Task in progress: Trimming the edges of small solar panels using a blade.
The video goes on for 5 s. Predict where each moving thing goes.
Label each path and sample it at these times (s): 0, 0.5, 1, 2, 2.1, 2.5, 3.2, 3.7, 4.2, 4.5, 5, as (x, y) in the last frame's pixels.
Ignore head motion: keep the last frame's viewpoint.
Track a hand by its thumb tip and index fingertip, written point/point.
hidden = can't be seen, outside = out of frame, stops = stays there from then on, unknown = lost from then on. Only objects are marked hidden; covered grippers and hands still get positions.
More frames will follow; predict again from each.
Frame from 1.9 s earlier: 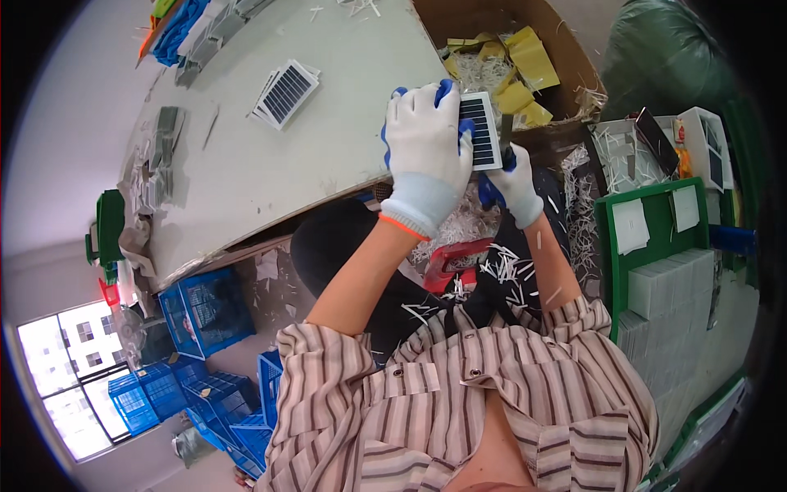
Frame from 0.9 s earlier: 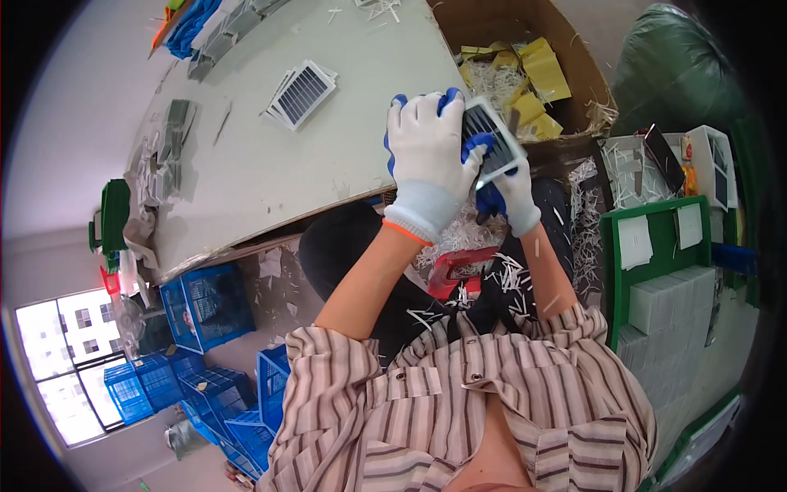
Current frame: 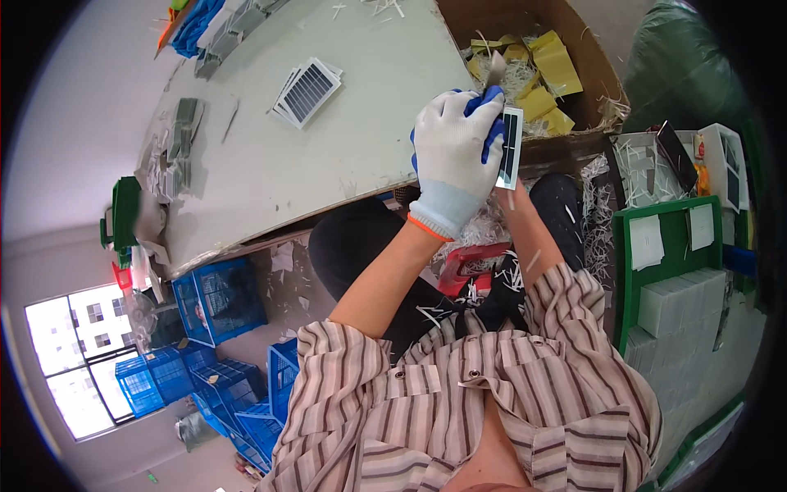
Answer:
trimming blade with dark handle: (496, 74) (473, 225) (561, 226) (670, 230) (661, 219) (528, 153) (517, 136) (513, 145) (520, 131) (519, 150) (516, 185)
small white-edged solar panel: (489, 146) (472, 156) (485, 147) (646, 242) (638, 235) stops
small white-edged solar panel: (309, 91) (309, 91) (309, 91) (435, 115) (465, 129) (487, 149) (487, 139) (475, 147) (485, 143) (478, 149) (478, 145)
left hand: (492, 138)/(497, 101) (466, 132)/(467, 102) (484, 132)/(482, 98) (393, 143)/(407, 108) (436, 171)/(449, 131) (467, 129)/(471, 101) (477, 124)/(473, 90) (472, 136)/(471, 100) (484, 134)/(481, 96) (479, 136)/(464, 95) (472, 128)/(466, 93)
right hand: (500, 101)/(469, 99) (457, 233)/(458, 227) (479, 120)/(482, 115) (654, 242)/(662, 246) (649, 234)/(657, 237) (496, 169)/(501, 167) (473, 136)/(488, 117) (481, 164)/(480, 160) (488, 132)/(482, 118) (496, 137)/(476, 135) (481, 199)/(490, 181)

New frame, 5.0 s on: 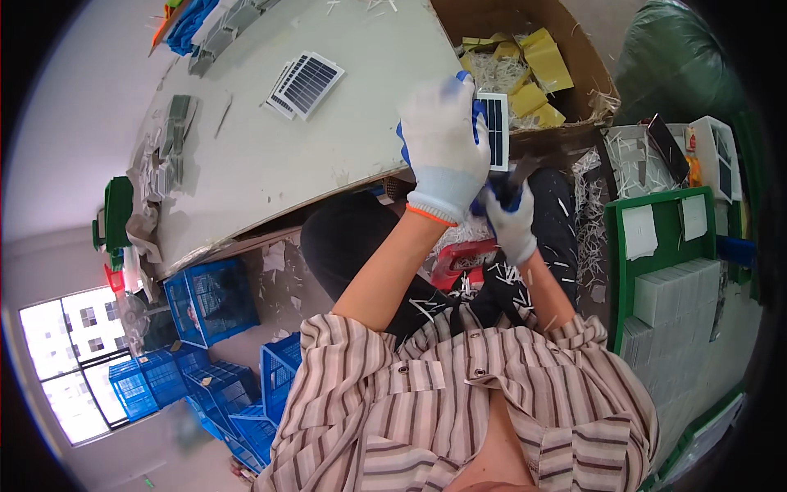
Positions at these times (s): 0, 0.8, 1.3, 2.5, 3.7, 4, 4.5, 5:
trimming blade with dark handle: (515, 180) (512, 186) (526, 144) (529, 140) (563, 159) (663, 205) (656, 203) (534, 151)
small white-edged solar panel: (480, 132) (482, 138) (478, 130) (486, 135) (513, 138) (622, 201) (636, 230) (637, 232)
small white-edged solar panel: (310, 82) (310, 82) (310, 82) (310, 82) (310, 82) (327, 103) (345, 111) (465, 124)
left hand: (473, 120)/(468, 85) (476, 125)/(478, 93) (476, 124)/(474, 89) (486, 125)/(494, 92) (426, 86)/(416, 50) (315, 85)/(307, 68) (340, 137)/(343, 90) (469, 133)/(462, 89)
right hand: (480, 193)/(490, 175) (482, 188)/(480, 179) (488, 140)/(498, 122) (489, 165)/(492, 156) (553, 160)/(554, 135) (641, 212)/(642, 211) (645, 214)/(653, 216) (501, 164)/(509, 167)

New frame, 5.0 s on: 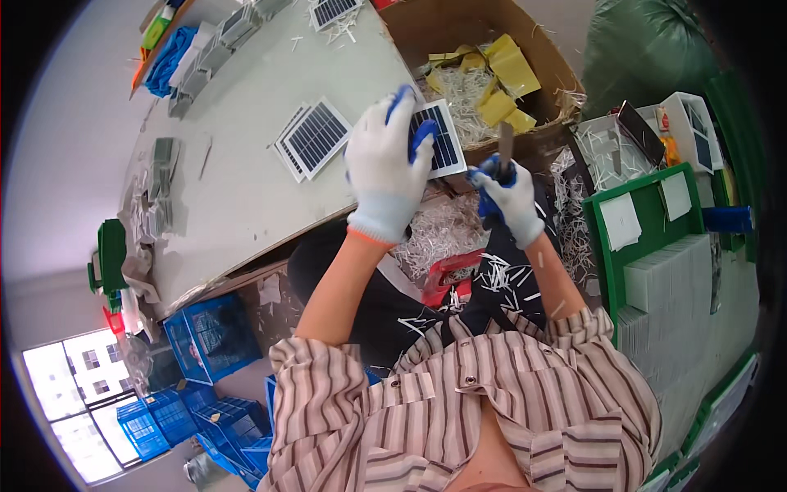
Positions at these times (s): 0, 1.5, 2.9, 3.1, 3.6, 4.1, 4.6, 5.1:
trimming blade with dark handle: (504, 156) (470, 185) (461, 228) (493, 176) (477, 141) (476, 209) (487, 192) (499, 172)
small white-edged solar panel: (429, 141) (423, 149) (424, 154) (429, 150) (417, 154) (420, 150) (429, 142) (439, 154)
left hand: (435, 150)/(423, 108) (426, 134)/(429, 110) (432, 141)/(432, 108) (442, 143)/(437, 109) (418, 145)/(403, 106) (435, 141)/(425, 104) (450, 141)/(450, 105) (434, 141)/(424, 108)
right hand: (473, 174)/(481, 175) (445, 198)/(443, 190) (443, 239)/(446, 234) (459, 189)/(466, 169) (452, 170)/(451, 157) (450, 224)/(449, 209) (447, 125)/(431, 117) (482, 173)/(493, 138)

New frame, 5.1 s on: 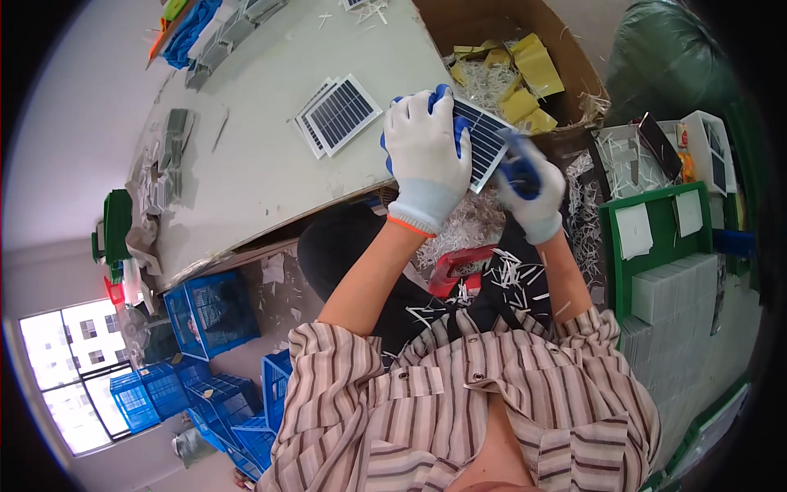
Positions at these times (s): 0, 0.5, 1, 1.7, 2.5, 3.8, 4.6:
trimming blade with dark handle: (521, 170) (675, 207) (637, 183) (484, 219) (507, 142) (499, 188) hidden
small white-edged solar panel: (473, 143) (648, 231) (633, 229) stops
small white-edged solar panel: (342, 114) (343, 109) (460, 136) (474, 136) (468, 137) (479, 141) (473, 140)
left hand: (461, 132)/(454, 98) (336, 123)/(339, 87) (446, 162)/(450, 117) (471, 119)/(468, 86) (462, 130)/(461, 97) (468, 131)/(477, 97) (458, 131)/(452, 90)
right hand: (505, 169)/(519, 135) (659, 218)/(667, 225) (622, 192)/(628, 190) (467, 221)/(468, 211) (479, 159)/(479, 155) (473, 208)/(471, 199) (488, 146)/(473, 136)

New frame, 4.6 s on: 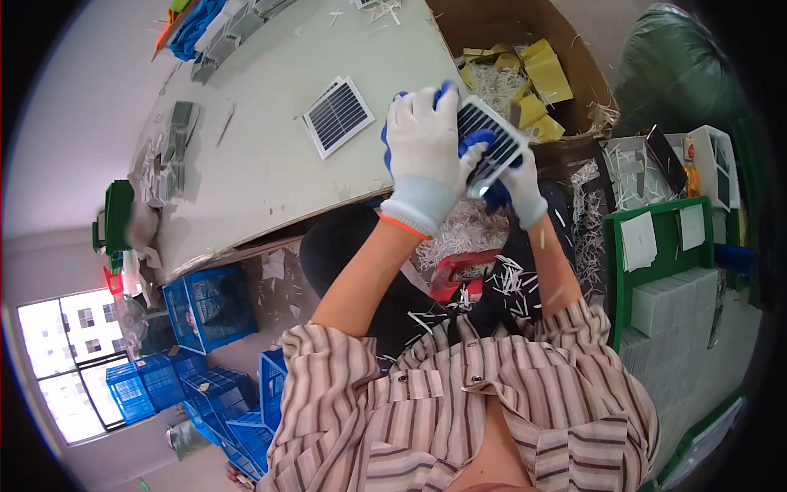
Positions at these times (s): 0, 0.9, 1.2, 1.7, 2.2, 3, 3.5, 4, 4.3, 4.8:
trimming blade with dark handle: hidden hidden (517, 147) (673, 228) (604, 200) (523, 175) (505, 102) (509, 87) (519, 144) (519, 179)
small white-edged solar panel: (483, 145) (482, 148) (487, 151) (641, 237) stops
small white-edged solar panel: (338, 117) (338, 117) (338, 117) (337, 118) (456, 133) (481, 136) (479, 127) (499, 155) (486, 141) (485, 144)
left hand: (467, 134)/(463, 92) (481, 140)/(484, 103) (481, 138)/(485, 99) (343, 112)/(346, 80) (459, 140)/(464, 96) (476, 122)/(482, 89) (479, 119)/(482, 87) (487, 144)/(500, 109) (471, 136)/(484, 108) (478, 137)/(480, 103)
right hand: (497, 150)/(481, 139) (501, 122)/(474, 114) (503, 154)/(515, 119) (657, 236)/(663, 243) (588, 203)/(596, 200) (488, 181)/(504, 164) (490, 110)/(483, 101) (500, 114)/(480, 109) (485, 167)/(485, 161) (485, 185)/(499, 162)

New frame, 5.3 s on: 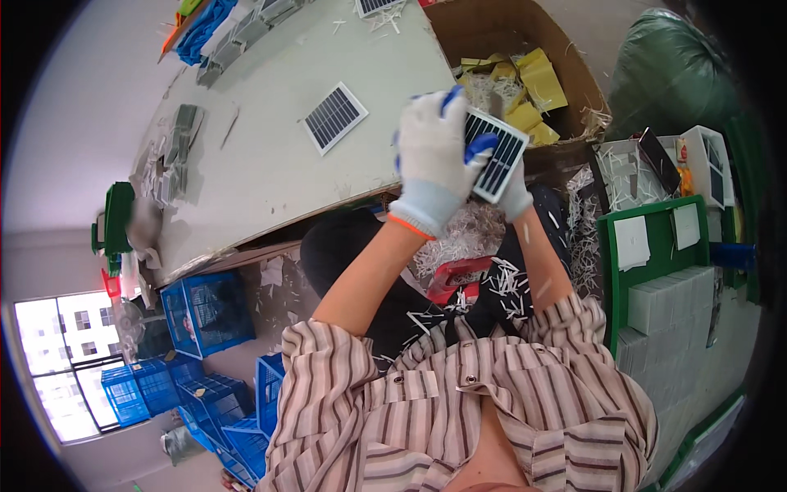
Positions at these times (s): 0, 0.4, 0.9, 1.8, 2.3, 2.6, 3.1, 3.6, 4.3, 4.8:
trimming blade with dark handle: (496, 107) (478, 225) (490, 207) (512, 175) (519, 147) (625, 186) (651, 219) (504, 152) stops
small white-edged solar panel: (486, 153) (464, 155) (471, 145) (471, 149) (476, 150) (575, 172) (630, 235) stops
small white-edged solar panel: (334, 118) (334, 118) (334, 118) (334, 118) (334, 118) (363, 122) (409, 131) (474, 156) (470, 149) (468, 144)
left hand: (475, 141)/(476, 104) (465, 143)/(478, 112) (473, 140)/(480, 110) (473, 142)/(468, 105) (474, 141)/(465, 96) (357, 111)/(351, 83) (400, 127)/(392, 93) (461, 137)/(469, 111) (473, 138)/(473, 105) (462, 140)/(468, 106)
right hand: (493, 142)/(475, 136) (465, 226)/(463, 217) (491, 131)/(468, 116) (480, 184)/(490, 166) (499, 142)/(503, 115) (590, 184)/(591, 175) (642, 230)/(650, 229) (473, 173)/(477, 170) (492, 129)/(470, 117) (476, 174)/(476, 170)

